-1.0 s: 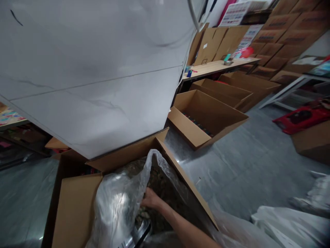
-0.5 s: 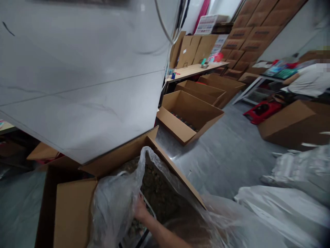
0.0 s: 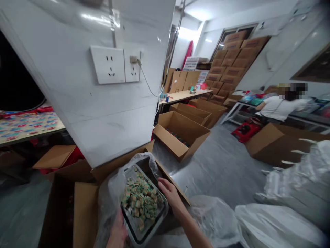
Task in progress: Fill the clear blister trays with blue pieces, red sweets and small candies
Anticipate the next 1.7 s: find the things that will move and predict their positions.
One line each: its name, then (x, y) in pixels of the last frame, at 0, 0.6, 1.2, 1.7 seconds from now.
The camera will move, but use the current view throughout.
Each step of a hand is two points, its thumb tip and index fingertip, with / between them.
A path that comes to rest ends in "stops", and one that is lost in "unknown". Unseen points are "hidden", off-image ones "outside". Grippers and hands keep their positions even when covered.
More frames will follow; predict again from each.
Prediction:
metal tray of small candies: (143, 204) (162, 241) outside hidden
left hand: (125, 200)/(137, 199) (131, 238)/(155, 227) unknown
right hand: (158, 182)/(156, 180) outside/(143, 222) unknown

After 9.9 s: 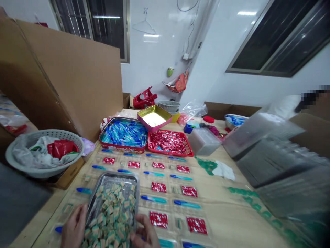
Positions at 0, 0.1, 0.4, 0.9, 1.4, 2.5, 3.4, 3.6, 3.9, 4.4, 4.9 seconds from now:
metal tray of small candies: (111, 214) (110, 219) (110, 245) stops
small bunch of green and tan candies: hidden hidden hidden hidden hidden outside outside (98, 247) (96, 247) (99, 246) outside
left hand: (86, 207)/(88, 207) (87, 206)/(90, 207) (88, 222)/(91, 218) outside outside outside outside outside outside/(98, 247) outside outside
right hand: (131, 236)/(134, 220) (131, 237)/(134, 222) outside/(139, 244) outside outside (117, 232)/(113, 232) outside/(108, 247) (113, 244)/(110, 246) (112, 243)/(107, 239) (111, 236)/(108, 239) (109, 246)/outside

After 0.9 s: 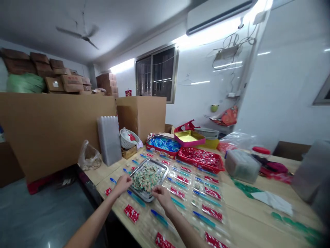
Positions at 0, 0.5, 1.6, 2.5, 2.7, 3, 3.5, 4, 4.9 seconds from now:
left hand: (131, 181)/(132, 183) (133, 185)/(136, 182) (144, 175)/(145, 175) (142, 174)/(144, 173) (143, 175)/(145, 174) (144, 173)/(144, 172) (144, 174)/(145, 173) (142, 174)/(143, 172) (141, 173)/(143, 171)
right hand: (152, 193)/(152, 193) (145, 180)/(144, 180) (153, 174)/(151, 173) (148, 174)/(148, 173) (151, 175)/(149, 173) (150, 174)/(149, 170) (150, 173)/(148, 173) (149, 173)/(144, 170) (146, 174)/(145, 174)

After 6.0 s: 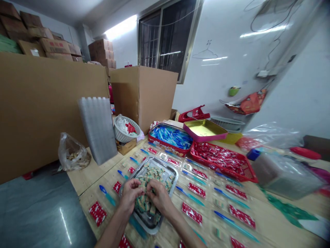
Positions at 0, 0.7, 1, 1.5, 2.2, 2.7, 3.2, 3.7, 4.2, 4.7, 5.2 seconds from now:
left hand: (144, 189)/(140, 185) (143, 187)/(142, 183) (145, 190)/(144, 188) (143, 192)/(142, 192) (143, 194)/(144, 194) (140, 191)/(139, 189) (142, 190)/(140, 188) (144, 188)/(142, 187) (142, 187)/(140, 186) (147, 192)/(146, 191) (145, 189)/(143, 188)
right hand: (150, 192)/(149, 194) (149, 189)/(148, 187) (148, 188)/(147, 187) (148, 192)/(149, 190) (146, 194)/(146, 191) (149, 185)/(151, 189) (146, 191)/(145, 192) (148, 192)/(147, 192) stops

